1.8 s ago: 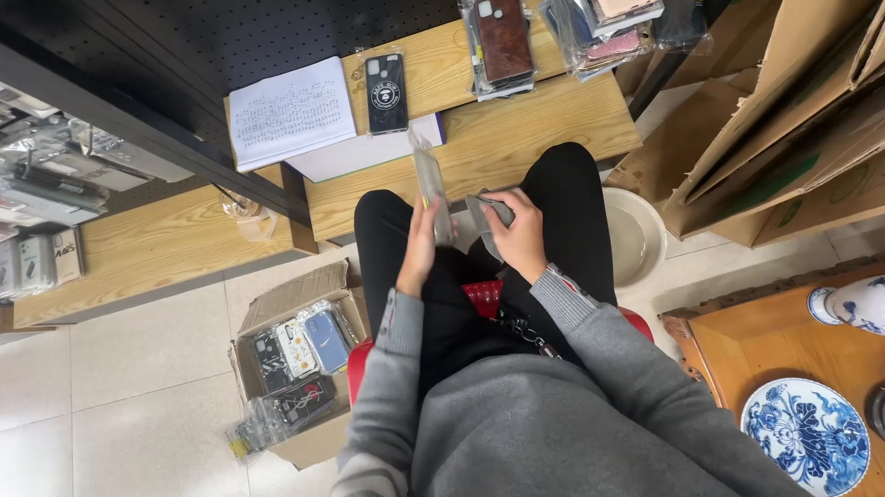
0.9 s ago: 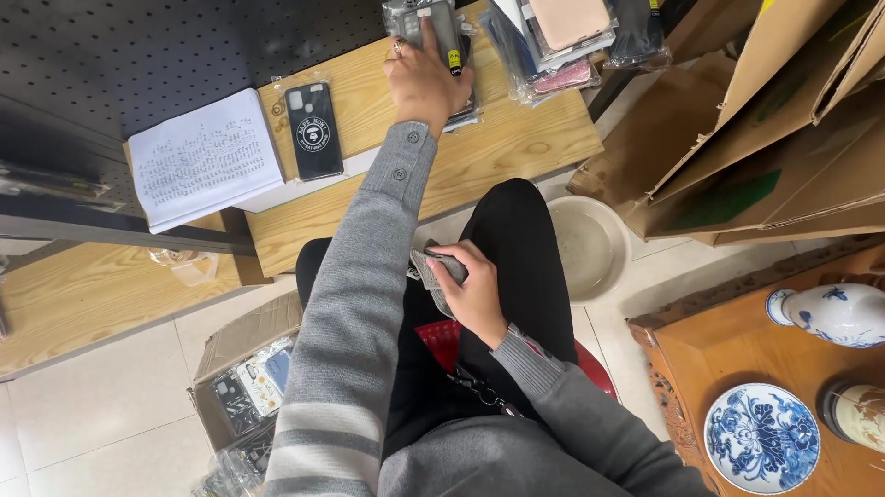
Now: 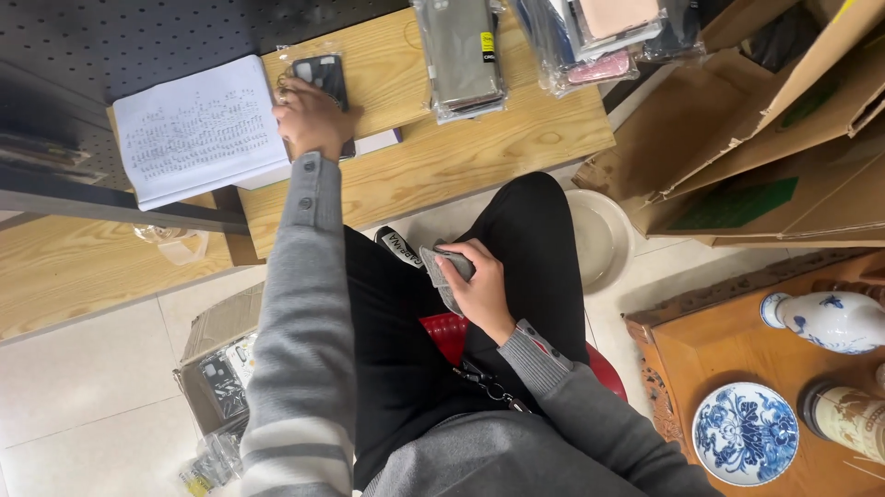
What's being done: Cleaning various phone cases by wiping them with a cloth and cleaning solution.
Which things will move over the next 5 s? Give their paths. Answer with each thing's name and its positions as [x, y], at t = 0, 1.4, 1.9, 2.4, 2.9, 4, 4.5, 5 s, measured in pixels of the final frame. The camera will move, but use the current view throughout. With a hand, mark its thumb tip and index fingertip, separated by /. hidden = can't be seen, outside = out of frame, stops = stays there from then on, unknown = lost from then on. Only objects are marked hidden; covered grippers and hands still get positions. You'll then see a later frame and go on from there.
grey cleaning cloth: [447, 273] [425, 316] [453, 284] [450, 294] [438, 302] [413, 331] [402, 355] [457, 297]
black phone case with white ape logo: [324, 97] [393, 308] [424, 332] [430, 343] [429, 340] [425, 302] [405, 294] [434, 343]
left hand: [366, 110]/[284, 80] [362, 294]/[395, 276] [411, 313]/[439, 296] [422, 323]/[448, 308] [415, 320]/[443, 307] [382, 297]/[425, 289] [353, 297]/[396, 273] [407, 327]/[443, 307]
right hand: [438, 258]/[438, 250] [421, 328]/[413, 324] [447, 292]/[439, 285] [442, 300]/[434, 294] [431, 311]/[422, 307] [414, 331]/[406, 330] [402, 357]/[393, 359] [446, 299]/[440, 292]

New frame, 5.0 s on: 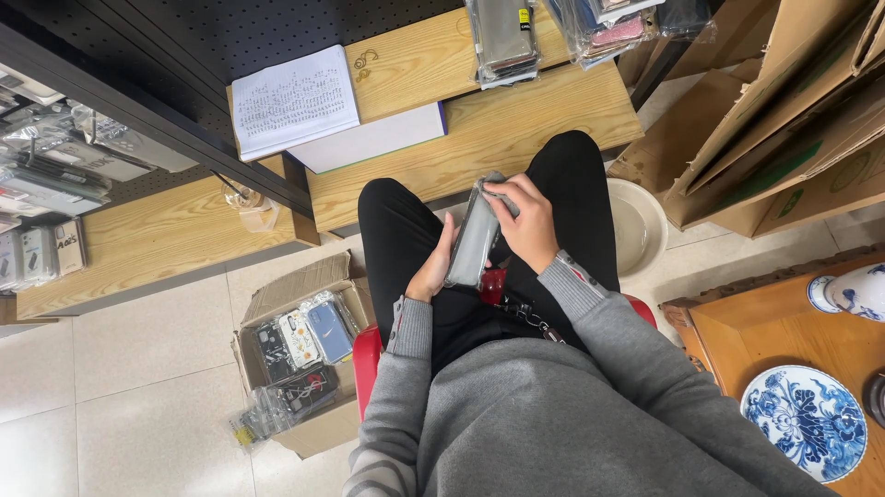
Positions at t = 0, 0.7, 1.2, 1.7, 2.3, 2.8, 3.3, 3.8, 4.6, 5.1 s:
grey cleaning cloth: [496, 192] [481, 203] [494, 193] [468, 216] [490, 195] [494, 196] [473, 214] [496, 187] [493, 189] [457, 222]
black phone case with white ape logo: [476, 237] [457, 225] [456, 229] [443, 222] [466, 238] [456, 226] [449, 210] [474, 222] [478, 230] [467, 219]
left hand: [454, 214]/[483, 221] [432, 202]/[482, 223] [438, 206]/[479, 227] [422, 204]/[459, 214] [458, 212]/[486, 239] [447, 208]/[464, 201] [443, 208]/[440, 192] [458, 215]/[457, 197] [460, 217]/[467, 205] [427, 214]/[458, 215]
right hand: [487, 195]/[482, 187] [474, 211]/[466, 203] [485, 199]/[477, 189] [464, 226]/[456, 221] [481, 202]/[475, 194] [489, 193]/[481, 184] [465, 217]/[456, 210] [487, 196]/[481, 186] [486, 196]/[481, 184] [461, 227]/[452, 220]

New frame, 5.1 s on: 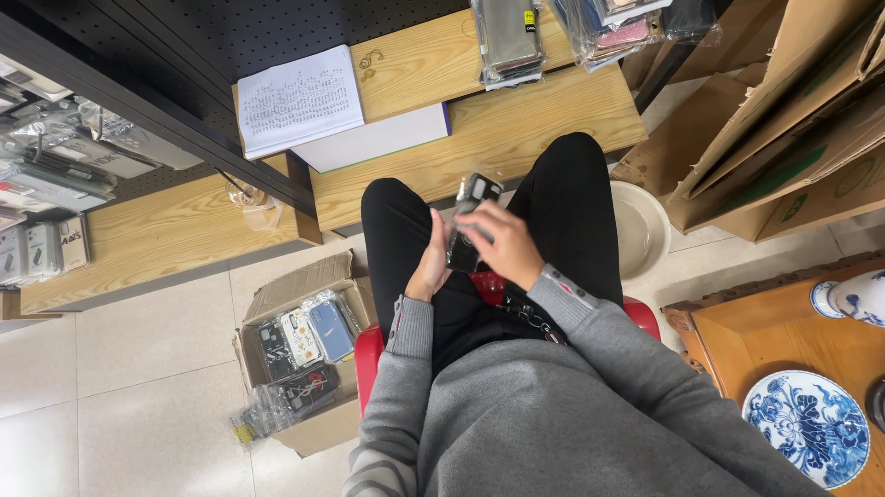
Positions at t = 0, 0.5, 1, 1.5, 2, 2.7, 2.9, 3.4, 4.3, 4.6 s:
grey cleaning cloth: [460, 224] [454, 244] [471, 229] [464, 235] [514, 188] [503, 200] [495, 204] [496, 210] [479, 216] [475, 221]
black phone case with white ape logo: [470, 221] [459, 210] [452, 211] [458, 213] [480, 230] [458, 218] [455, 214] [471, 226] [459, 215] [447, 210]
left hand: [430, 215]/[461, 216] [416, 208]/[450, 196] [425, 204]/[452, 198] [434, 200]/[462, 198] [476, 226]/[475, 206] [446, 211]/[449, 194] [439, 209]/[447, 192] [460, 216]/[458, 198] [442, 207]/[440, 192] [424, 205]/[436, 192]
right hand: [464, 228]/[456, 221] [451, 245]/[444, 243] [464, 230]/[458, 225] [458, 236]/[450, 230] [504, 186]/[502, 176] [491, 197]/[487, 187] [484, 204]/[481, 196] [482, 206]/[477, 198] [469, 221]/[463, 214] [461, 224]/[456, 217]

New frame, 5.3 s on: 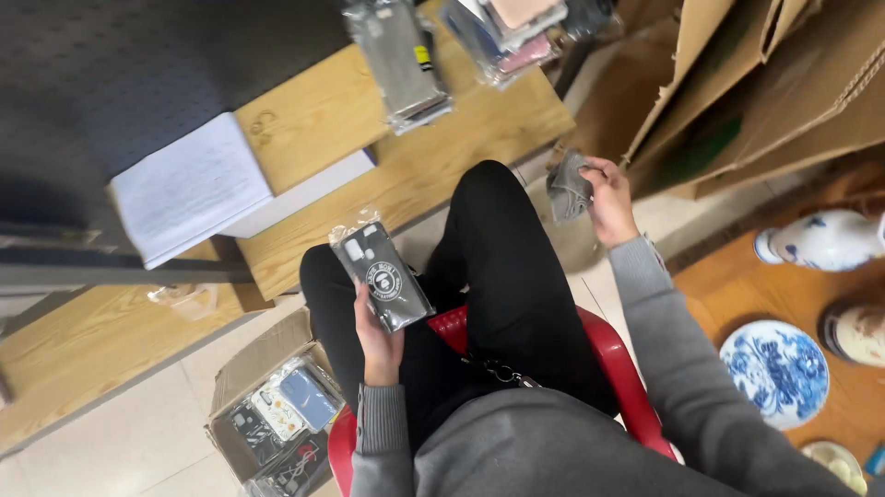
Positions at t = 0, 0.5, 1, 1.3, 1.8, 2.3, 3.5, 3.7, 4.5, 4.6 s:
grey cleaning cloth: [567, 188] [578, 245] hidden hidden hidden hidden hidden hidden hidden hidden
black phone case with white ape logo: [383, 276] [404, 271] [388, 101] [395, 54] [394, 52] [390, 72] hidden hidden hidden hidden
stack of bagged phone cases: [401, 68] [401, 68] [401, 68] [401, 68] [405, 61] [395, 74] [384, 79] [394, 185] [456, 347] [459, 352]
left hand: [364, 279]/[363, 259] [387, 270]/[378, 254] [392, 95]/[364, 84] [401, 55]/[381, 46] [385, 39]/[398, 66] [388, 35]/[368, 63] [414, 110]/[357, 61] [422, 221]/[380, 164] [430, 385]/[437, 349] [430, 384]/[437, 349]
right hand: [580, 169]/[581, 158] [580, 230]/[585, 227] [488, 131]/[486, 124] [428, 47]/[449, 50] [395, 50]/[410, 54] [397, 84]/[412, 53] [381, 151]/[371, 69] [422, 240]/[395, 128] [434, 197]/[429, 201] [443, 194]/[441, 196]

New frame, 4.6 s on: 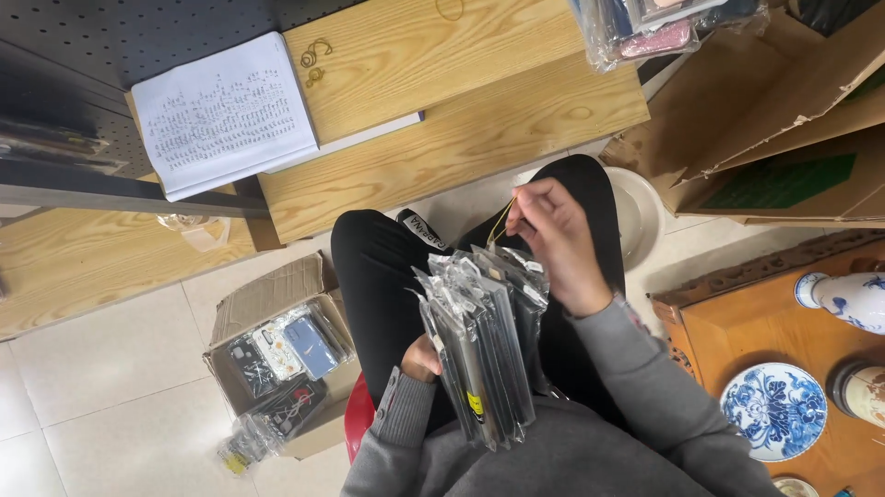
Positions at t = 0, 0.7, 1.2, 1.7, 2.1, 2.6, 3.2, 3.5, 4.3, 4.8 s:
black phone case with white ape logo: hidden hidden hidden hidden hidden [449, 378] [457, 379] [448, 371] [424, 370] [422, 379]
stack of bagged phone cases: [478, 342] [460, 307] [457, 331] [453, 335] [494, 383] [465, 364] [463, 367] [452, 353] [441, 340] [453, 348]
yellow rubber band: [501, 222] [497, 231] [510, 263] hidden hidden hidden hidden [448, 349] [459, 343] [472, 344]
left hand: [449, 374]/[463, 341] [438, 362]/[451, 334] [427, 355]/[442, 329] [452, 396]/[470, 318] [440, 413]/[463, 391] [485, 355]/[477, 289] [497, 354]/[448, 260] [483, 341]/[427, 252] [433, 341]/[419, 268] [426, 356]/[442, 311]
right hand: [522, 197]/[515, 195] [510, 228]/[507, 230] [523, 235]/[506, 230] [516, 261]/[486, 250] [506, 273]/[475, 279] [501, 300]/[476, 269] [476, 358]/[449, 338] [470, 371]/[441, 354] [489, 343]/[488, 347] [492, 316]/[509, 337]

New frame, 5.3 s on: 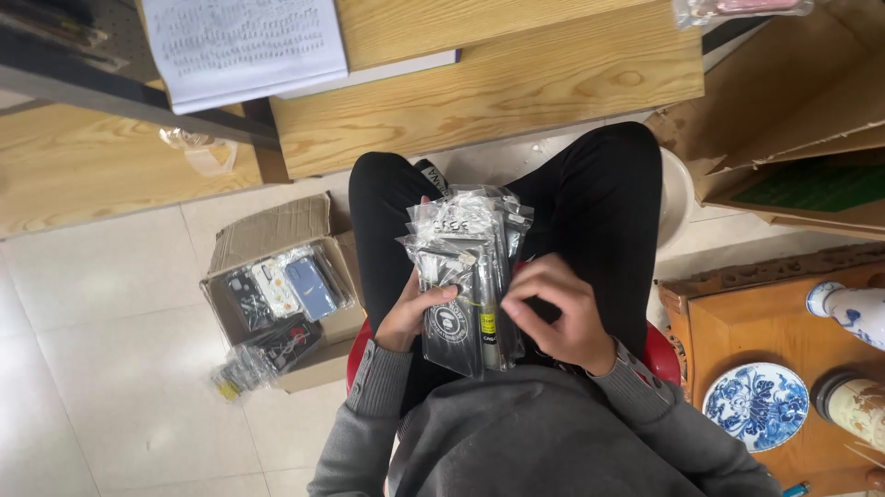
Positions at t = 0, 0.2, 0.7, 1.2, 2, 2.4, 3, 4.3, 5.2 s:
black phone case with white ape logo: [449, 312] [450, 305] [454, 294] [432, 324] [254, 339] [286, 305] hidden hidden hidden
stack of bagged phone cases: [466, 283] [458, 280] [436, 283] [398, 293] [221, 344] [259, 311] [280, 382] [287, 350] [285, 354]
yellow rubber band: [478, 305] [471, 298] [454, 282] [432, 319] hidden hidden hidden hidden hidden
left hand: [460, 285]/[444, 238] [467, 280]/[429, 220] [454, 342]/[382, 264] [314, 420]/[322, 360] [252, 336]/[231, 332] [280, 305]/[261, 326] [307, 363]/[283, 393] [314, 339]/[290, 357] [294, 353]/[228, 368]
right hand: [506, 300]/[506, 306] [482, 324]/[524, 224] [477, 311]/[493, 232] [445, 345]/[440, 241] [288, 316]/[268, 286] [296, 310]/[285, 293] [295, 310]/[287, 295] stops

